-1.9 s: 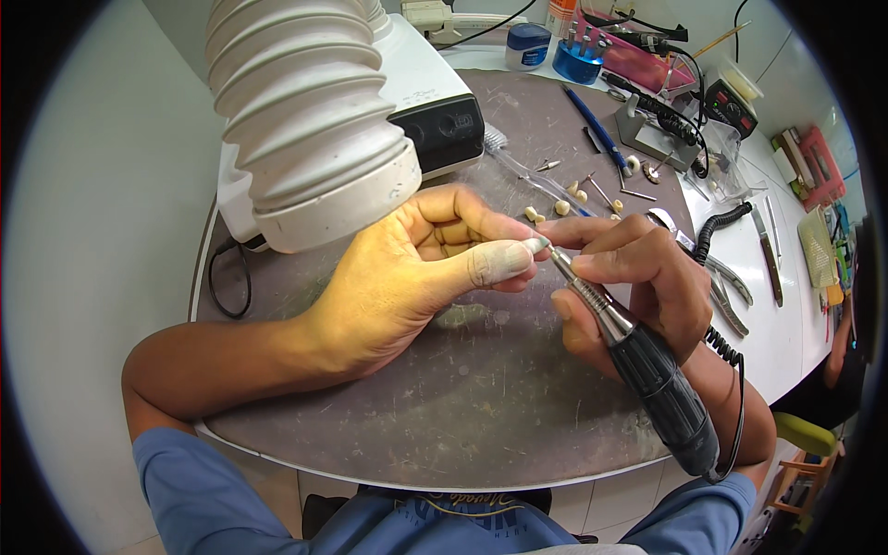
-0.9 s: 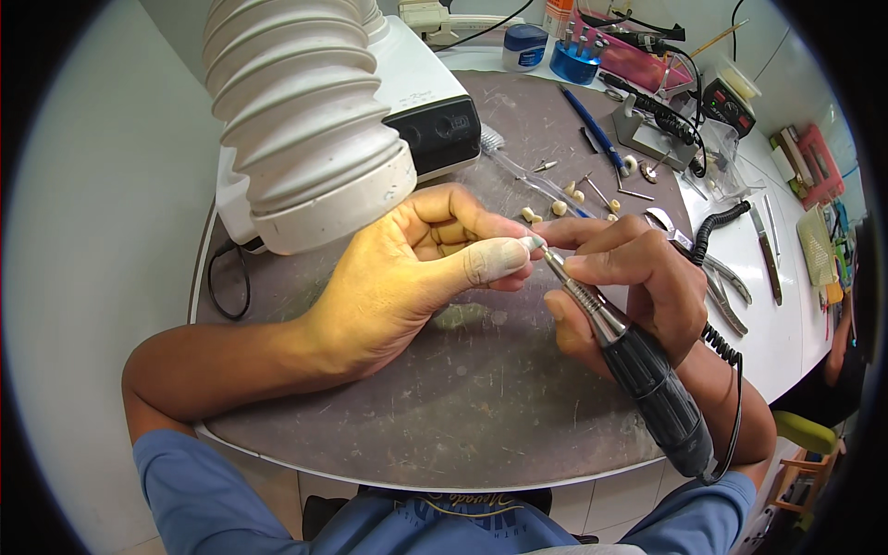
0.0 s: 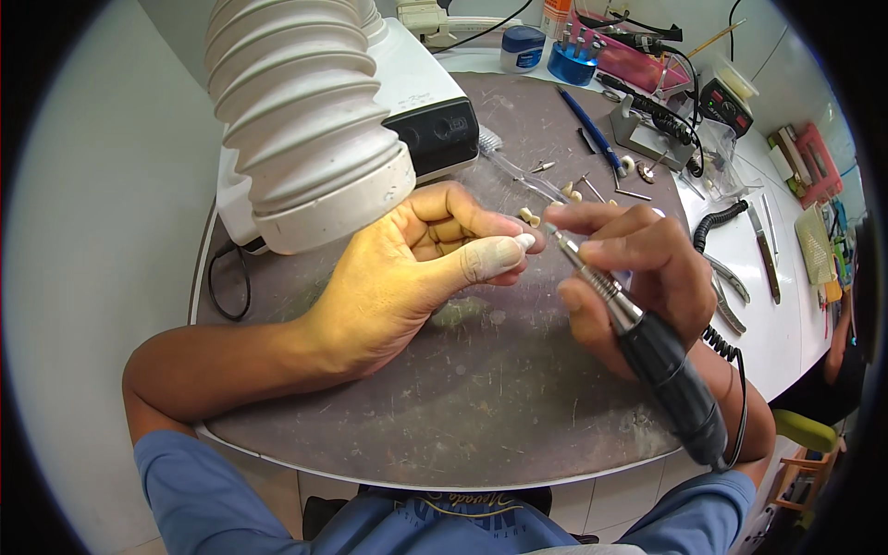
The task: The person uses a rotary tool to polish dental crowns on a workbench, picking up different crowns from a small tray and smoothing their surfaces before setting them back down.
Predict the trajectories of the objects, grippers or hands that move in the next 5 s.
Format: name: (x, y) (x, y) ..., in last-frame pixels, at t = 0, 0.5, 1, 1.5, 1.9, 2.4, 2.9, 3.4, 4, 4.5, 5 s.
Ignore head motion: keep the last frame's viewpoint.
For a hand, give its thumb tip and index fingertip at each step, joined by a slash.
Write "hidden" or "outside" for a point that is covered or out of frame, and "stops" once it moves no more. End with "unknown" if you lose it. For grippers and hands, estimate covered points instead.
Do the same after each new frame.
black and silver rotary handpiece: (648, 345) (706, 238) (745, 247) (678, 325) (687, 335) stops
small white dental crown: (526, 240) (522, 242) (539, 281) hidden hidden hidden hidden hidden (505, 224) (492, 206) (482, 193)
clear and blue toothbrush: (536, 185) (536, 185) (536, 185) (536, 185) (536, 185) (536, 185) (536, 185) (536, 185) (559, 200) (570, 198) (626, 226)
left hand: (509, 241)/(506, 237) (525, 250)/(538, 230) (541, 273)/(546, 264) (541, 272)/(541, 264) (539, 282)/(540, 264) (537, 291)/(539, 274) (521, 261)/(528, 242) (524, 265)/(532, 259) (511, 234)/(521, 218) (502, 211)/(510, 196) (496, 196)/(497, 188)
right hand: (561, 280)/(589, 248) (630, 167)/(632, 170) (726, 258)/(725, 278) (669, 362)/(692, 319) outside/(593, 539) outside unknown

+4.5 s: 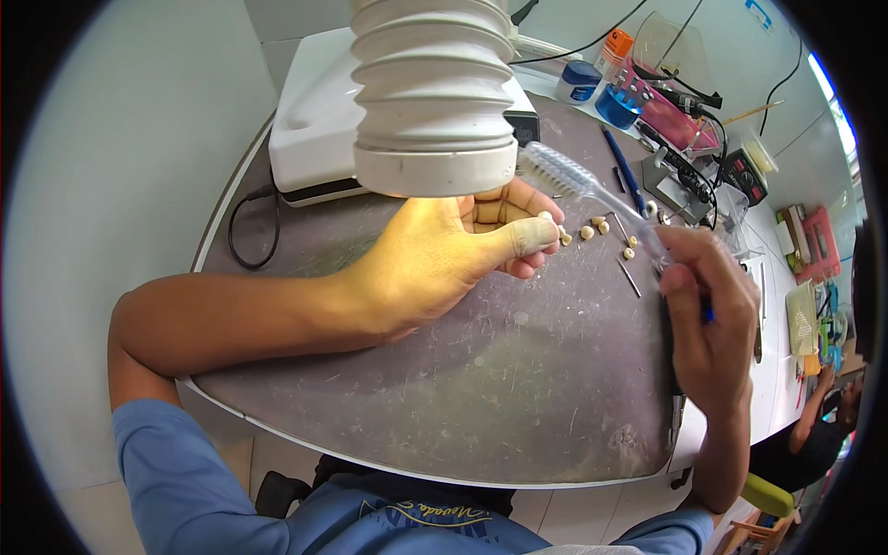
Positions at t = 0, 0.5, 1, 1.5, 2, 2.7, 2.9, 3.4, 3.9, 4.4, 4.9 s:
small white dental crown: (545, 216) (540, 202) (553, 213) (565, 223) (565, 227) (563, 234) (563, 231) (561, 231) (570, 242) stops
clear and blue toothbrush: (634, 222) (666, 251) (606, 261) (701, 188) (648, 226) (661, 242) (679, 249) (696, 246) (678, 207) (634, 246) (622, 266)
left hand: (556, 223)/(560, 212) (555, 207)/(551, 202) (553, 209)/(551, 203) (566, 226)/(574, 213) (564, 232)/(572, 213) (570, 243)/(564, 225) (572, 240)/(565, 223) (568, 238)/(558, 227) (570, 249)/(579, 230) stops
right hand: (676, 260)/(659, 228) (709, 279)/(687, 233) (671, 268)/(653, 225) (701, 222)/(695, 194) (657, 243)/(662, 228) (680, 249)/(676, 225) (683, 257)/(680, 239) (703, 256)/(699, 232) (694, 228)/(692, 218) (639, 272)/(645, 252) (622, 277)/(630, 251)

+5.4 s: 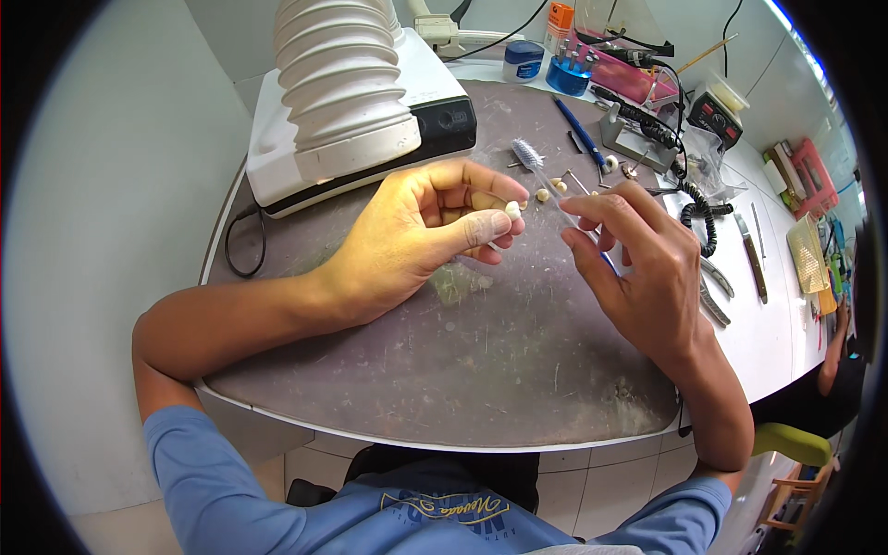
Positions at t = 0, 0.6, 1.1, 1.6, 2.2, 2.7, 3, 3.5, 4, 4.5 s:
small white dental crown: (512, 210) (512, 221) (523, 252) (530, 266) (538, 283) (535, 283) (534, 284) (531, 283) (523, 265) (521, 267)
left hand: (509, 213)/(523, 193) (517, 227)/(511, 215) (524, 264)/(524, 246) (530, 291)/(543, 253) (529, 296)/(539, 271) (527, 275)/(544, 227) (515, 234)/(531, 178) (517, 290)/(544, 257) (525, 286)/(544, 247) (525, 289)/(544, 245)
right hand: (576, 231)/(578, 202) (563, 249)/(556, 198) (565, 253)/(557, 194) (551, 288)/(540, 259) (547, 295)/(556, 279) (545, 294)/(553, 279) (549, 288)/(559, 280) (548, 289)/(553, 281) (555, 280)/(548, 269) (554, 282)/(547, 270)

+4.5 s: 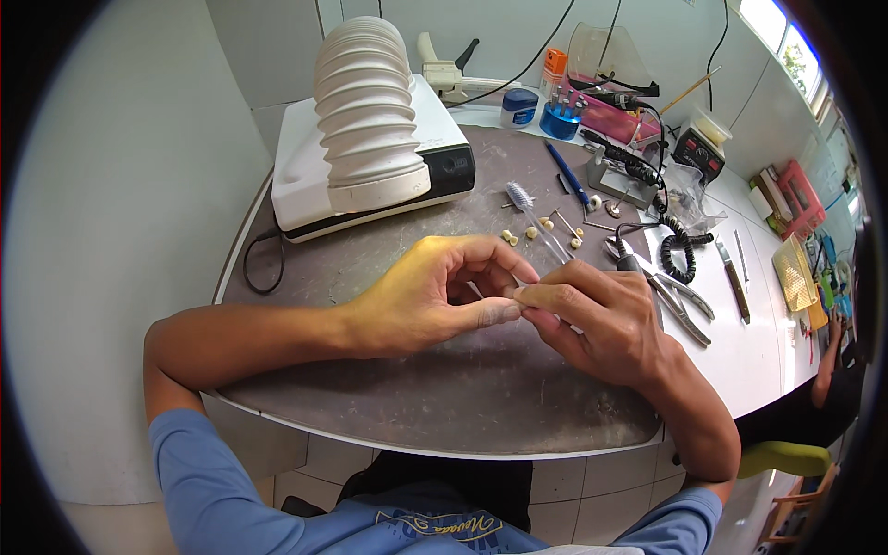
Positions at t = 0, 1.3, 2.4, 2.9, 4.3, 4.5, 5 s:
small white dental crown: (511, 293) (513, 291) (503, 267) (502, 242) (521, 306) (523, 308) (533, 291)
left hand: (514, 312)/(532, 274) (513, 307)/(528, 274) (503, 274)/(509, 258) (499, 235)/(516, 229) (510, 314)/(528, 275) (511, 314)/(528, 280) (488, 268)/(482, 286)
right hand: (540, 307)/(533, 295) (531, 308)/(539, 297) (722, 216)/(641, 280) (626, 215)/(611, 292) (530, 314)/(531, 296) (530, 316)/(534, 299) (534, 299)/(547, 284)

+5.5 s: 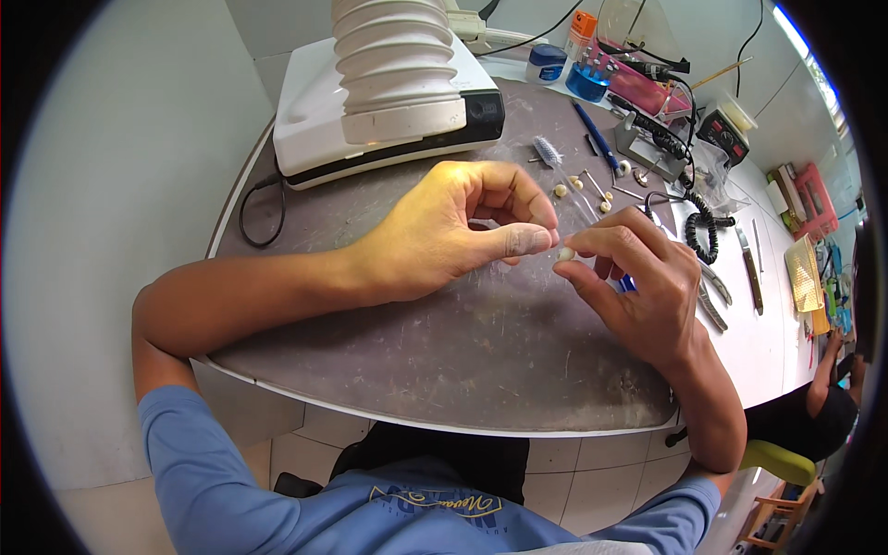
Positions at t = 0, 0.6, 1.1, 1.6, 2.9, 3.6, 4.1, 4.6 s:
black and silver rotary handpiece: (661, 238) (661, 238) (661, 238) (674, 292) (684, 206) (623, 294) (649, 289) (626, 247)
small white dental crown: (565, 254) (560, 248) (548, 213) hidden (521, 184) (525, 200) (524, 199) (520, 191)
left hand: (544, 240)/(546, 230) (554, 259)/(561, 230) (552, 222)/(546, 207) (565, 192)/(558, 203) (521, 173)/(532, 175) (520, 193)/(534, 192) (524, 196)/(532, 192) (519, 187)/(527, 188)
right hand: (564, 264)/(580, 244) (574, 255)/(588, 234) (725, 196)/(716, 188) (659, 296)/(692, 323) (627, 145)/(587, 126) (545, 270)/(573, 215) (573, 257)/(592, 212) (559, 197)/(577, 167)

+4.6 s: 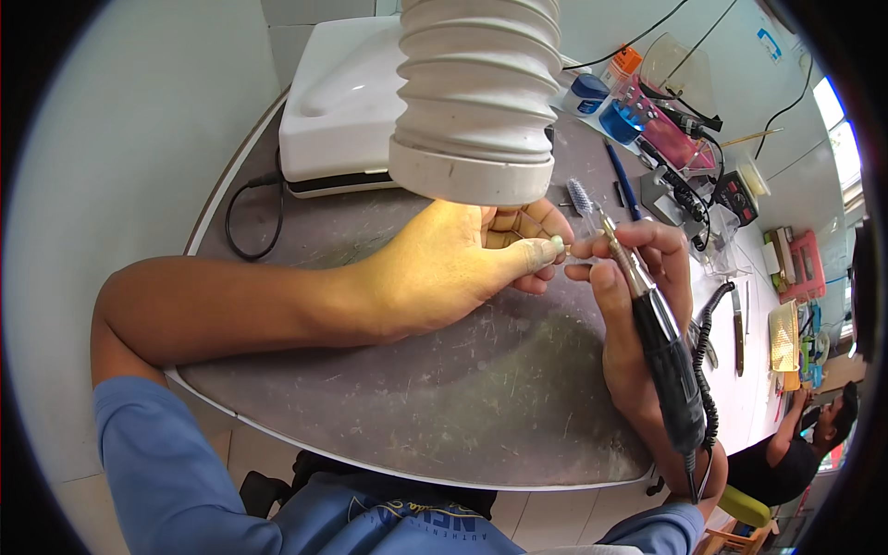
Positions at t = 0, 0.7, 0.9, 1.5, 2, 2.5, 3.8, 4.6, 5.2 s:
black and silver rotary handpiece: (658, 330) (648, 315) (646, 314) (670, 318) (670, 302) (664, 306) (668, 306) (659, 305) (654, 305)
small white dental crown: (556, 244) (553, 262) (558, 262) (554, 263) (551, 259) (550, 263) (544, 249) (546, 262) (541, 263)
left hand: (559, 243)/(562, 240) (563, 264)/(559, 253) (564, 268)/(561, 257) (560, 266)/(557, 262) (563, 257)/(565, 217) (558, 259)/(564, 241) (558, 239)/(552, 216) (557, 265)/(554, 259) (552, 268)/(546, 271)
right hand: (598, 261)/(618, 230) (582, 265)/(592, 234) (577, 269)/(587, 239) (619, 288)/(610, 230) (627, 244)/(600, 223) (615, 253)/(596, 227) (625, 251)/(599, 224) (609, 239)/(583, 243) (598, 247)/(581, 243)

